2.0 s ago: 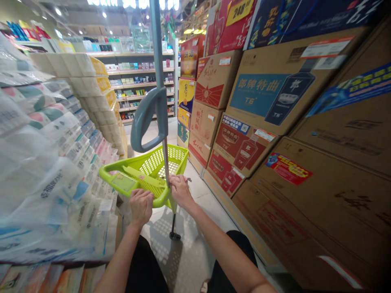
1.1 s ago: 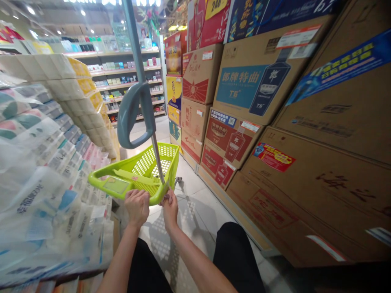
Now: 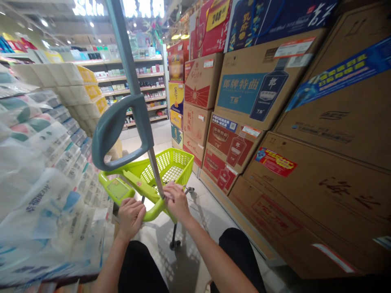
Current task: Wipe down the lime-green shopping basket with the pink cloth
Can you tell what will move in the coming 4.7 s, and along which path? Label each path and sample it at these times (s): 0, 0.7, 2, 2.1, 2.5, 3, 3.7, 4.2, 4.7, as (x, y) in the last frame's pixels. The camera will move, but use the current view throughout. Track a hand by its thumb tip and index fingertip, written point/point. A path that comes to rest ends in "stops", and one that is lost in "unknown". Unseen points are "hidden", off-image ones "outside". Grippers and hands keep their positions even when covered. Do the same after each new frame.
lime-green shopping basket cart: (153, 177) (159, 179) (157, 174) (157, 172) (158, 178) (159, 177) (170, 182) stops
pink cloth: (168, 194) (175, 189) (176, 212) (181, 204) (185, 200) (186, 196) (217, 199) (222, 189) (197, 197)
left hand: (144, 206)/(141, 217) (152, 203)/(150, 210) (161, 206)/(158, 202) (166, 207)/(162, 202) (177, 213)/(174, 205) (156, 207)/(149, 185) (163, 207)/(155, 191) (153, 207)/(156, 203) (156, 208)/(160, 201)
right hand: (171, 196)/(163, 189) (177, 193)/(170, 186) (177, 207)/(181, 195) (179, 208)/(182, 194) (191, 208)/(176, 202) (190, 207)/(178, 201) (207, 203)/(201, 192) (220, 198)/(217, 182) (197, 207)/(198, 188)

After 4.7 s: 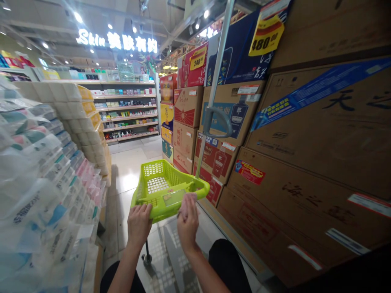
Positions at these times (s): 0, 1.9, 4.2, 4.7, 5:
pink cloth: (186, 204) (158, 211) (193, 191) (188, 197) (190, 196)
left hand: (149, 217)/(153, 210) (147, 226)/(141, 207) (154, 218)/(152, 209) (144, 220)/(143, 211) (144, 221)/(144, 211)
right hand: (187, 214)/(188, 195) (153, 230)/(156, 226) (192, 201)/(192, 197) (188, 195)/(187, 200) (189, 200)/(188, 197)

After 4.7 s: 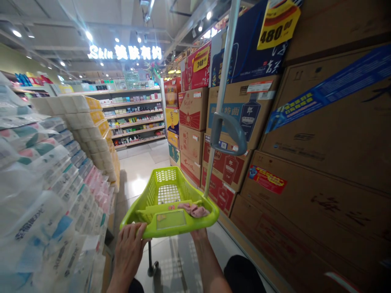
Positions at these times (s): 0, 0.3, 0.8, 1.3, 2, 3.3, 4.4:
lime-green shopping basket cart: (168, 201) (168, 201) (165, 200) (159, 200) (160, 201) (154, 207) (151, 216)
pink cloth: (195, 211) (196, 210) (207, 224) (188, 210) (202, 197) (183, 199) (211, 202)
left hand: (147, 235)/(146, 225) (147, 236)/(146, 225) (154, 233)/(152, 224) (153, 232)/(151, 223) (156, 240)/(150, 228) (170, 249)/(169, 233) (169, 226)/(167, 221)
right hand: (194, 208)/(194, 213) (196, 214)/(194, 210) (201, 231)/(202, 216) (195, 211)/(189, 201) (198, 206)/(192, 199) (187, 200)/(183, 200) (207, 207)/(204, 198)

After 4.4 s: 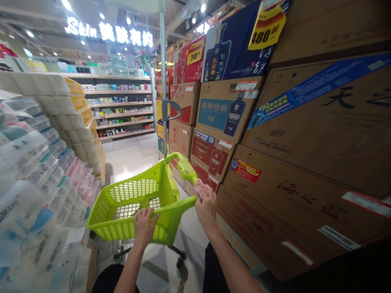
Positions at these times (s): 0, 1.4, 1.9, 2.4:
lime-green shopping basket cart: (142, 203) (143, 212) (144, 213) (142, 209)
pink cloth: (200, 189) (184, 186) (177, 184) (171, 182)
left hand: (160, 213)/(157, 209) (166, 216)/(166, 213) (168, 221)/(165, 223) (163, 217)/(160, 219)
right hand: (196, 193)/(193, 186) (187, 196)/(180, 189) unknown

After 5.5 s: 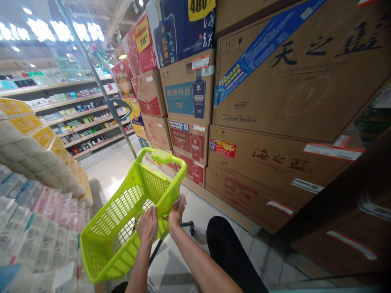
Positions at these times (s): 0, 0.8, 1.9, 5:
lime-green shopping basket cart: (129, 220) (135, 220) (143, 211) (144, 210)
pink cloth: hidden (166, 189) (167, 187) (183, 193)
left hand: (154, 205)/(156, 211) (147, 217)/(154, 223) (141, 250)/(147, 248) (140, 251)/(146, 244)

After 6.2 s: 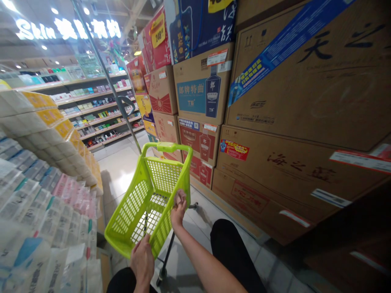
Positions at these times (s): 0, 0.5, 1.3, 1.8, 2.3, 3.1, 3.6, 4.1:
lime-green shopping basket cart: (151, 204) (151, 206) (155, 202) (155, 200) (158, 198) (152, 194) (143, 197) (132, 202)
pink cloth: (180, 198) (176, 215) (164, 215) (162, 223) (171, 215) (181, 212) (186, 203) (179, 205)
left hand: (145, 243)/(150, 237) (145, 242)/(152, 236) (154, 245)/(151, 255) (161, 246)/(155, 255) (172, 238)/(170, 247) (157, 235)/(158, 234) (161, 243)/(164, 234) (157, 245)/(157, 228)
right hand: (179, 202)/(176, 197) (174, 214)/(175, 204) (164, 209)/(164, 202) (166, 217)/(161, 217) (172, 219)/(164, 215) (189, 220)/(177, 220) (186, 211)/(179, 210) (181, 209)/(175, 206)

